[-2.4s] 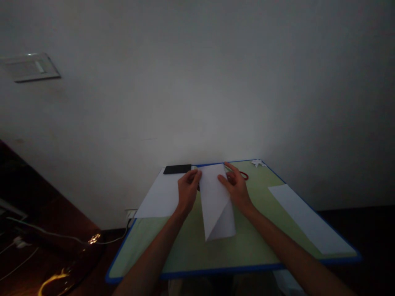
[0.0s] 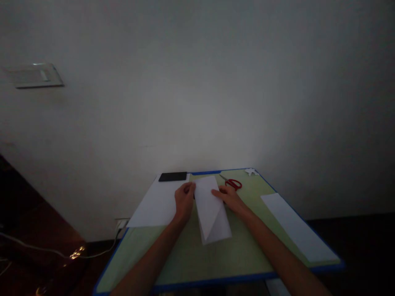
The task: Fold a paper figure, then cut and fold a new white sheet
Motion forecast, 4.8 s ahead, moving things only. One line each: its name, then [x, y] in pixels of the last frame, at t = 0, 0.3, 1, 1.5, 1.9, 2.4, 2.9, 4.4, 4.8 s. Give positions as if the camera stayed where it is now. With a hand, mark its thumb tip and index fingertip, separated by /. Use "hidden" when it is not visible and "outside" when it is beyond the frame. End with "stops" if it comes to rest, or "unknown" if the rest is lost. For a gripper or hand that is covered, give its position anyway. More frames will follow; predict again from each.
folded white paper: [212, 209] [208, 204] [205, 201] [201, 198] [202, 193] [218, 174] [213, 191] [215, 216] [214, 216]
left hand: [196, 183]/[196, 185] [192, 181]/[191, 182] [188, 180]/[187, 181] [183, 179]/[182, 180] [185, 176]/[185, 178] [211, 192]/[208, 195] [206, 190]/[201, 195] [206, 187]/[202, 186] [205, 186]/[202, 184]
right hand: [212, 190]/[213, 193] [212, 191]/[213, 194] [211, 195]/[214, 200] [211, 195]/[214, 200] [212, 192]/[216, 196] [224, 179]/[227, 184] [222, 179]/[220, 175] [212, 182]/[213, 180] [213, 180]/[213, 180]

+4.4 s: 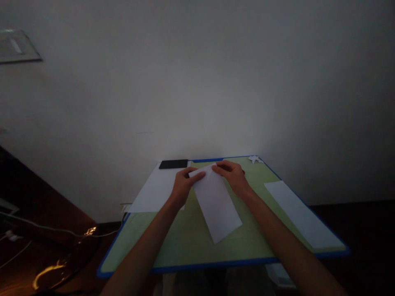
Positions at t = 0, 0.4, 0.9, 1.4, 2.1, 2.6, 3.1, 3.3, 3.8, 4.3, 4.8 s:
folded white paper: [215, 202] [214, 202] [214, 202] [212, 202] [210, 201] [210, 202] [208, 196] [208, 196] [201, 186] [199, 176] [197, 178]
left hand: [205, 173]/[202, 173] [205, 172]/[202, 171] [204, 172]/[201, 170] [201, 169]/[200, 172] [193, 166]/[192, 179] [192, 165]/[191, 179] [195, 167]/[194, 179] [195, 167]/[194, 179] [181, 164]/[184, 176] stops
right hand: [212, 168]/[214, 166] [213, 166]/[214, 166] [213, 166]/[214, 166] [214, 165]/[215, 166] [213, 166]/[214, 167] [213, 166]/[214, 168] [216, 163]/[217, 165] [216, 163]/[216, 166] [206, 175]/[205, 169] [208, 173]/[208, 168] [207, 174]/[207, 172]

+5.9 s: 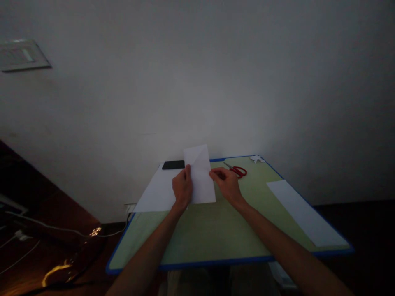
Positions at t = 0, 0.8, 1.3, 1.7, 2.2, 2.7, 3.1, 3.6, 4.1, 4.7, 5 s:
folded white paper: [200, 174] [205, 167] [214, 160] [218, 166] [223, 167] [223, 168] [222, 169] [219, 184] [225, 194] [217, 194] [220, 193]
left hand: [189, 166]/[190, 180] [193, 167]/[191, 180] [200, 169]/[197, 180] [203, 172]/[199, 182] [210, 175]/[205, 178] [205, 172]/[203, 175] [201, 170]/[199, 173] [207, 175]/[207, 176] [207, 178]/[206, 179] [200, 175]/[200, 176] [201, 176]/[201, 178]
right hand: [210, 173]/[210, 172] [217, 167]/[217, 167] [225, 161]/[226, 162] [227, 162]/[228, 161] [227, 162]/[228, 159] [232, 160]/[234, 158] [232, 162]/[236, 158] [216, 167]/[215, 163] [210, 178]/[210, 178] [227, 181]/[225, 182] [244, 182]/[243, 183]

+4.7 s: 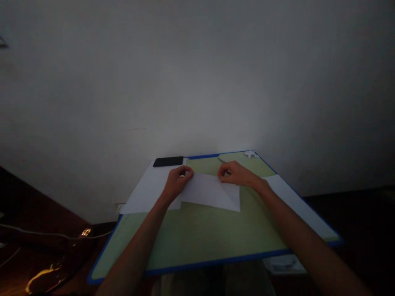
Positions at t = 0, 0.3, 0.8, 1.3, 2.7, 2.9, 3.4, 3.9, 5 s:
folded white paper: [211, 192] [214, 191] [217, 190] [215, 197] [209, 171] [211, 173] [209, 185] [210, 185] [209, 178]
left hand: [193, 173]/[193, 174] [194, 174]/[194, 175] [197, 175]/[197, 176] [201, 181]/[203, 182] [198, 172]/[195, 173] [202, 172]/[197, 175] [202, 174]/[199, 177] [202, 173]/[197, 176] [203, 175]/[200, 171]
right hand: [221, 178]/[219, 179] [239, 178]/[238, 180] [224, 174]/[221, 169] [209, 179]/[209, 181] [227, 154]/[237, 146] [215, 167]/[215, 163] [213, 171]/[211, 167] [212, 172]/[209, 169] [213, 174]/[212, 156]

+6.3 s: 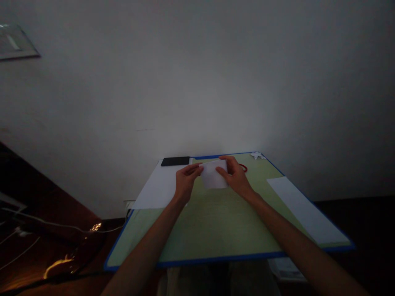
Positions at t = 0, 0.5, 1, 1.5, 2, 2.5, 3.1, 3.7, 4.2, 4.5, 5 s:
folded white paper: [214, 174] [214, 174] [214, 175] [211, 178] [210, 176] [210, 179] [216, 182] [197, 173] [212, 180] [216, 185] [219, 206]
left hand: [203, 168]/[202, 164] [204, 168]/[202, 164] [204, 168]/[202, 165] [203, 168]/[203, 166] [202, 166]/[199, 163] [203, 167]/[201, 164] [210, 172]/[208, 169] [190, 162]/[188, 161] [205, 170]/[203, 170] [208, 173]/[205, 174] [218, 177]/[212, 184]
right hand: [218, 169]/[220, 159] [217, 169]/[219, 159] [217, 169]/[220, 158] [219, 170]/[224, 166] [221, 167]/[221, 164] [221, 167]/[221, 163] [219, 168]/[221, 170] [232, 162]/[234, 163] [218, 170]/[219, 171] [219, 171]/[222, 175] [214, 184]/[217, 187]

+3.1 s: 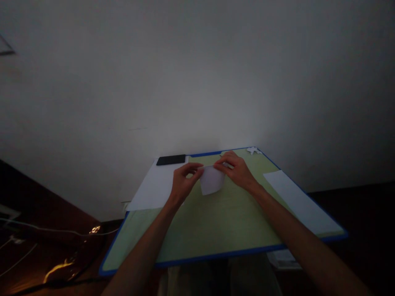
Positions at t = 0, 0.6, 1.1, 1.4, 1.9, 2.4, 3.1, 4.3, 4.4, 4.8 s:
folded white paper: [212, 180] [192, 171] [208, 178] [211, 183] [215, 204] [210, 200] [207, 198] [216, 189] [213, 186] [206, 170]
left hand: [205, 170]/[203, 167] [185, 160]/[183, 160] [200, 168]/[198, 168] [203, 171]/[200, 172] [213, 175]/[207, 182] [207, 173]/[201, 181] [206, 173]/[200, 180] [208, 173]/[204, 176] [209, 173]/[206, 176] [201, 166]/[195, 166]
right hand: [214, 165]/[216, 167] [227, 158]/[230, 160] [213, 168]/[214, 169] [214, 169]/[217, 172] [209, 182]/[213, 184] [209, 180]/[213, 185] [212, 185]/[215, 186] [213, 170]/[210, 167] [212, 170]/[210, 158] [214, 165]/[215, 163]

